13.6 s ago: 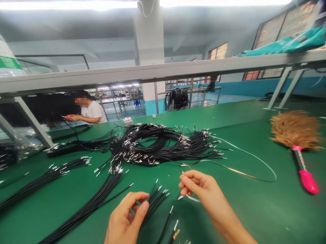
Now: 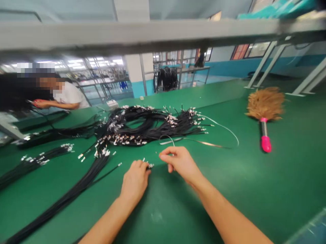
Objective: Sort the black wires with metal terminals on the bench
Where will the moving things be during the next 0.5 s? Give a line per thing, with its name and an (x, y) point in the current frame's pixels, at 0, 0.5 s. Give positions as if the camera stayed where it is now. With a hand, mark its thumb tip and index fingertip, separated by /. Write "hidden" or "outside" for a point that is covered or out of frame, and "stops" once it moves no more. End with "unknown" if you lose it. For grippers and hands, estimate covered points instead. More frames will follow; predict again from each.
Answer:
left hand: (147, 172)/(151, 169) (144, 177)/(147, 176)
right hand: (159, 153)/(160, 159) (151, 166)/(152, 160)

